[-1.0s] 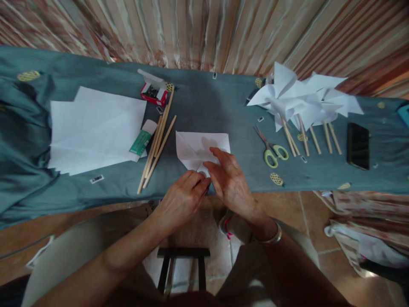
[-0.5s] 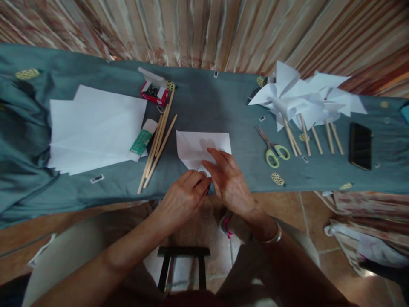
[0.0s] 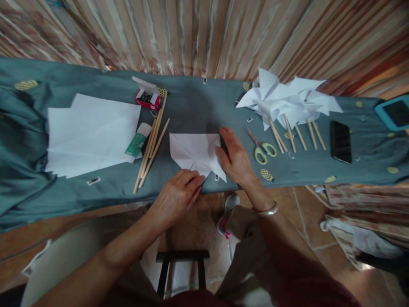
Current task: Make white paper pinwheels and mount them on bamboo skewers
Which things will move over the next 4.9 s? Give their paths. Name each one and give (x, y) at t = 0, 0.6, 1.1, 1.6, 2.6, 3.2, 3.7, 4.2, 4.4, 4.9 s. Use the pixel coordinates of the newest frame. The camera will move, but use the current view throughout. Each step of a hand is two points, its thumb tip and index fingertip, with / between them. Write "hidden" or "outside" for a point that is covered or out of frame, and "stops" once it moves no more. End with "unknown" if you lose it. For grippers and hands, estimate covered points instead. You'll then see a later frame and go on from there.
left hand: (200, 186)/(204, 180) (183, 176)/(192, 164) (199, 192)/(204, 183) (193, 189)/(204, 180) (195, 193)/(204, 186) (195, 199)/(208, 188) (196, 198)/(207, 184) stops
right hand: (218, 149)/(217, 130) (224, 151)/(222, 141) (233, 172)/(227, 163) (230, 175)/(215, 164) (208, 171)/(206, 176) (206, 165)/(203, 168) (204, 164)/(201, 165) (208, 179)/(194, 167) stops

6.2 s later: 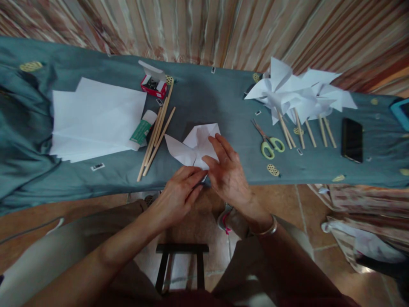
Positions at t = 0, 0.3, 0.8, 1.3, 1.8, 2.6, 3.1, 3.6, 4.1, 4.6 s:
white paper pinwheel: (196, 148) (196, 147) (196, 148) (196, 148) (196, 148) (200, 148) (207, 151) (204, 152) (203, 150) (202, 148)
left hand: (200, 185)/(211, 176) (201, 185)/(210, 177) (201, 186)/(209, 177) (201, 187)/(209, 178) (201, 187)/(208, 181) (201, 186)/(211, 175) (193, 178)/(206, 166) (189, 172)/(206, 164) (193, 167)/(206, 160) (192, 167)/(204, 160)
right hand: (208, 167)/(201, 163) (205, 161)/(202, 164) (201, 154)/(202, 161) (202, 156)/(199, 164) (202, 159)/(196, 164) (218, 139)/(219, 122) (230, 153)/(232, 139) (217, 185)/(212, 169) (208, 182)/(201, 178) (212, 162)/(205, 160)

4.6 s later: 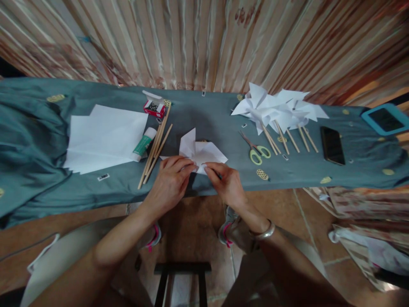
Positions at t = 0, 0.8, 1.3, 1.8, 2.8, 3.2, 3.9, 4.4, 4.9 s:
left hand: (188, 174)/(198, 168) (175, 163)/(185, 158) (197, 188)/(198, 182) (191, 186)/(195, 182) stops
right hand: (205, 169)/(200, 168) (224, 168)/(220, 158) (225, 174)/(214, 165) (216, 175)/(207, 170) (198, 166)/(196, 168) (198, 166)/(196, 163) (203, 175)/(191, 167) stops

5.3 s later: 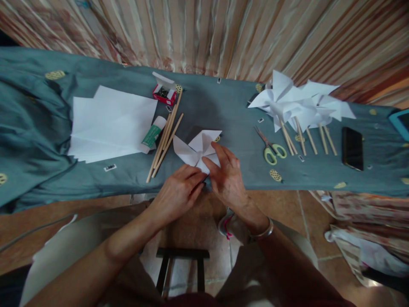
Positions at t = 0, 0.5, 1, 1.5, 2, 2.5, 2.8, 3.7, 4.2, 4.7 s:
white paper pinwheel: (200, 153) (200, 154) (199, 154) (198, 155) (197, 158) (195, 158) (195, 158) (193, 158) (197, 158) (198, 155)
left hand: (202, 184)/(208, 179) (202, 183)/(207, 181) (202, 184)/(207, 180) (190, 171)/(194, 166) (175, 157)/(178, 151) (173, 148)/(176, 141) (167, 142)/(170, 133) (160, 150)/(166, 141) (177, 142)/(179, 134) (188, 140)/(195, 133)
right hand: (212, 170)/(202, 162) (211, 168)/(201, 159) (208, 168)/(199, 159) (206, 163)/(199, 162) stops

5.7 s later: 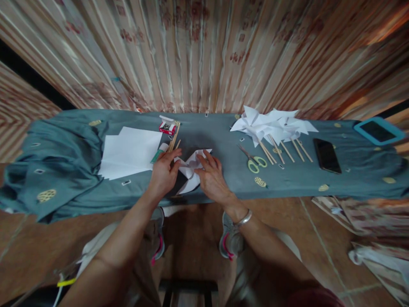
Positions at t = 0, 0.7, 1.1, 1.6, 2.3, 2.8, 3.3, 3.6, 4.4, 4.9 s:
white paper pinwheel: (194, 170) (192, 169) (197, 166) (193, 164) (192, 165) (192, 163) (179, 155) (106, 133) (91, 140) (91, 141)
left hand: (180, 160)/(184, 152) (173, 165)/(178, 156) (174, 165)/(177, 157) (194, 165)/(199, 168) (198, 169)/(196, 162) (195, 165)/(193, 159) (179, 157)/(176, 153) (111, 136)/(106, 134) (95, 144)/(88, 136) (93, 146)/(88, 139)
right hand: (200, 173)/(193, 175) (206, 173)/(195, 172) (211, 170)/(199, 167) (208, 171)/(195, 165) (206, 174)/(194, 168) (212, 168)/(198, 163) (229, 157)/(219, 151) (205, 166)/(200, 166) (170, 134)/(166, 133) (167, 128)/(164, 128)

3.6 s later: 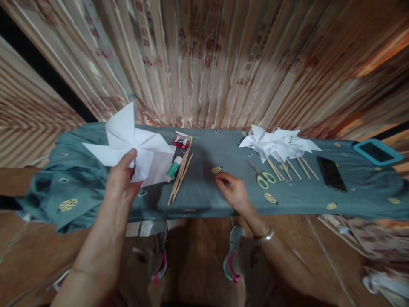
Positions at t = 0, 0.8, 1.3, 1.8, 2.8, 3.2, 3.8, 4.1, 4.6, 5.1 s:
white paper pinwheel: (134, 148) (122, 153) (120, 154) (128, 155) (195, 152) (199, 151) (199, 153) (202, 155) stops
small metal thumbtack: hidden hidden hidden (186, 145) (223, 167) stops
left hand: (138, 150)/(134, 148) (125, 158)/(120, 150) (122, 159)/(118, 152) (129, 158)/(125, 152) (197, 153)/(192, 154) (201, 152)/(196, 150) (201, 154)/(196, 152) (203, 156)/(197, 155) (201, 156)/(196, 155) (203, 159)/(196, 158)
right hand: (218, 180)/(213, 180) (185, 148)/(181, 146) (181, 142)/(177, 142) (188, 145)/(187, 148) (228, 157)/(222, 156) (223, 167)/(218, 167) (228, 170)/(223, 170) (222, 172)/(217, 172) (230, 171)/(225, 171) (225, 173)/(220, 172)

